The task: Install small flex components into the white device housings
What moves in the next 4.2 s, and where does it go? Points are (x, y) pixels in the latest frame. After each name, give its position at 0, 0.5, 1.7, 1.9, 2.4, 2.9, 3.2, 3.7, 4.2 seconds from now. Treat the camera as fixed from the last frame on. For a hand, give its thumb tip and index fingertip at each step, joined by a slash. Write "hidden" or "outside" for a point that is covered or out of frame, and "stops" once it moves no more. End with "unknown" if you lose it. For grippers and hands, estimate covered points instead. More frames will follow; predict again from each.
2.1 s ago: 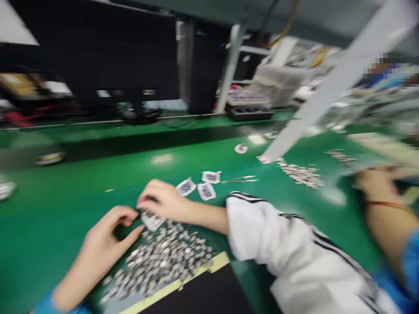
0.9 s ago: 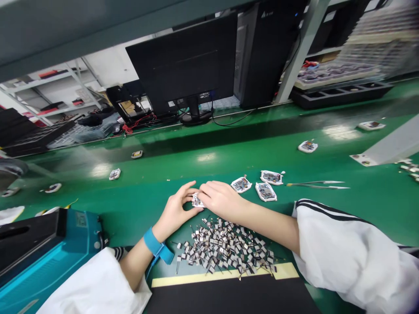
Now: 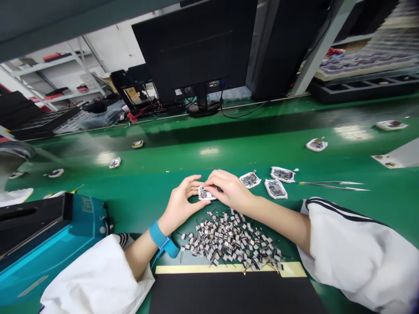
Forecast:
white device housing: (206, 193) (204, 194) (203, 195) (192, 172) (175, 167) stops
white device housing: (249, 181) (249, 181) (249, 181) (247, 179) (227, 186) (205, 193) (207, 193) (206, 195) (203, 196)
small black pick tool: hidden hidden hidden hidden hidden (215, 183) (217, 187) (216, 193) (217, 191)
left hand: (210, 201)/(202, 177) (211, 202)/(203, 179) (211, 201)/(204, 179) (195, 176)/(187, 162) (187, 230)/(189, 227) (181, 231)/(188, 228) (180, 231)/(188, 227) (194, 198)/(199, 195) (198, 198)/(201, 197)
right hand: (206, 187)/(205, 188) (208, 191)/(210, 193) (206, 190)/(202, 188) (241, 185)/(233, 172) (231, 193)/(226, 182) (206, 185)/(206, 188) (205, 190)/(207, 190) (206, 202)/(199, 187) (203, 204)/(201, 192)

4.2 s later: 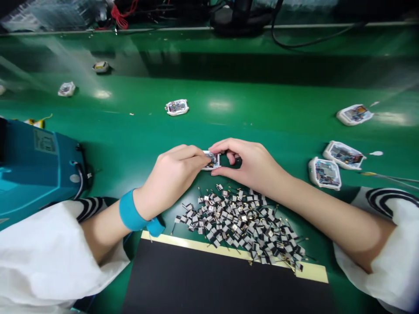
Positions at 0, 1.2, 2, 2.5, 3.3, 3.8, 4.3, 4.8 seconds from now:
white device housing: (210, 160) (217, 162) (218, 163) (218, 162) (218, 162) (218, 162) (216, 161) (205, 162)
small black pick tool: (236, 160) (237, 159) (237, 159) (237, 159) (237, 159) (237, 158) (246, 161) (257, 163)
right hand: (212, 172)/(211, 155) (213, 173)/(214, 155) (213, 173)/(215, 157) (213, 171)/(215, 157) (213, 172)/(215, 158) (213, 172)/(214, 158) (235, 155)/(222, 148) (242, 176)/(234, 168)

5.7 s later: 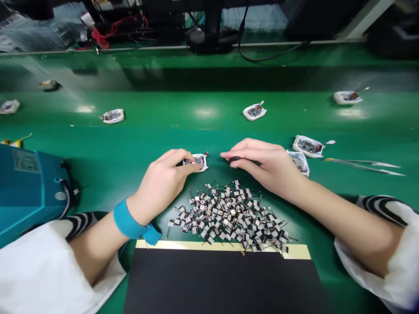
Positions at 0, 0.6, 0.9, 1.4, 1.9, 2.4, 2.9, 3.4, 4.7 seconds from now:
white device housing: (197, 163) (197, 163) (196, 164) (194, 165) (195, 165) (204, 168) (200, 169) (197, 167) (197, 172)
small black pick tool: (234, 159) (208, 152) (204, 160) (207, 159) (220, 144) (226, 158) hidden hidden hidden
left hand: (191, 167)/(203, 168) (195, 167)/(204, 167) (195, 167)/(202, 168) (195, 166)/(202, 168) (195, 166)/(198, 165) (192, 170)/(198, 148) (199, 178)/(199, 143) (197, 177)/(197, 145) (204, 182)/(196, 152)
right hand: (229, 163)/(222, 161) (203, 155)/(208, 157) (201, 160)/(206, 164) (200, 162)/(209, 166) (216, 138)/(225, 141) (210, 162)/(212, 161) (204, 167)/(200, 166) (202, 166)/(205, 166) (198, 162)/(200, 164)

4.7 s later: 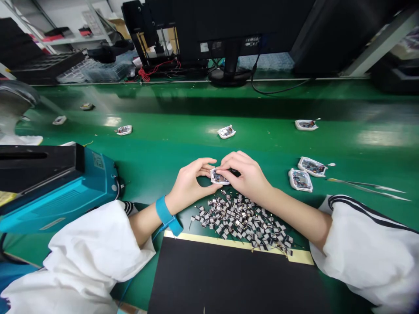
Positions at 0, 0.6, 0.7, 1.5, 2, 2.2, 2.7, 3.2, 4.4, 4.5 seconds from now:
white device housing: (220, 176) (217, 173) (217, 173) (211, 175) (184, 133) stops
white device housing: (227, 132) (227, 132) (227, 132) (227, 132) (210, 132) (217, 132) (219, 172) (221, 172) (225, 173) (225, 173)
left hand: (223, 186)/(218, 163) (219, 182)/(212, 162) (219, 182)/(212, 162) (218, 184)/(213, 163) (189, 136)/(183, 123) (197, 158)/(200, 153) (210, 203)/(213, 199) (203, 191)/(206, 192) (213, 179)/(217, 176) (214, 178)/(218, 175)
right hand: (218, 170)/(220, 173) (224, 172)/(214, 170) (221, 171)/(214, 170) (210, 173)/(212, 173) (216, 135)/(211, 126) (219, 141)/(220, 133) (221, 180)/(219, 165) (225, 175)/(216, 171) (224, 175)/(221, 169) (222, 180)/(217, 166)

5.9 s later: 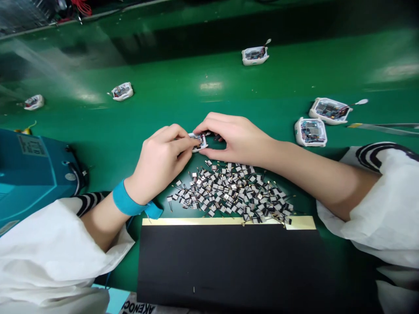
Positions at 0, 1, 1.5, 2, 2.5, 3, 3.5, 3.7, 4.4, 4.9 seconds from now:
small black pick tool: hidden hidden hidden (217, 123) (207, 130) (203, 134) (200, 139) (201, 138) (204, 135) (204, 128)
left hand: (194, 146)/(199, 143) (195, 147)/(202, 145) (194, 147)/(202, 144) (193, 148)/(201, 145) (191, 147)/(199, 148) (192, 147)/(197, 150) (192, 147)/(196, 151) (192, 147)/(196, 153) (189, 147)/(197, 152) (189, 147)/(197, 147)
right hand: (202, 149)/(198, 139) (201, 150)/(199, 138) (200, 152)/(198, 139) (215, 127)/(203, 127) (204, 135)/(203, 135) (199, 138)/(205, 141) (197, 143)/(205, 148) (198, 141)/(207, 148) (193, 142)/(213, 147) (194, 136)/(217, 135)

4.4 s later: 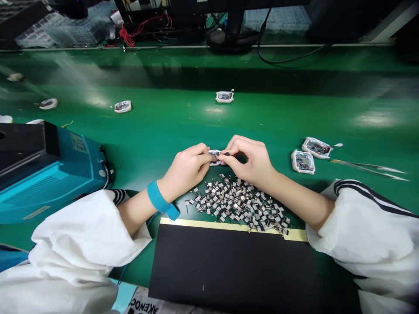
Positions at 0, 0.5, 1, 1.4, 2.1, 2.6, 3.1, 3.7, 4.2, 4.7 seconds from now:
white device housing: (214, 157) (215, 158) (217, 157) (224, 161) (213, 162) stops
small black pick tool: (227, 154) (226, 148) (259, 128) (241, 150) (235, 157) hidden hidden hidden hidden hidden
left hand: (210, 160)/(214, 165) (210, 160)/(216, 161) (214, 164)/(219, 159) (214, 169)/(227, 146) (217, 174)/(220, 140) (216, 170)/(217, 139) (217, 170)/(215, 139) (217, 172)/(214, 140) (216, 172)/(212, 142) (217, 171)/(212, 143)
right hand: (218, 157)/(232, 163) (218, 153)/(236, 155) (252, 130)/(257, 136) (227, 153)/(228, 152) (221, 158)/(215, 157) (217, 158)/(219, 158) (215, 155)/(220, 158) (213, 155)/(211, 157) (214, 153)/(212, 156) (212, 156)/(215, 160)

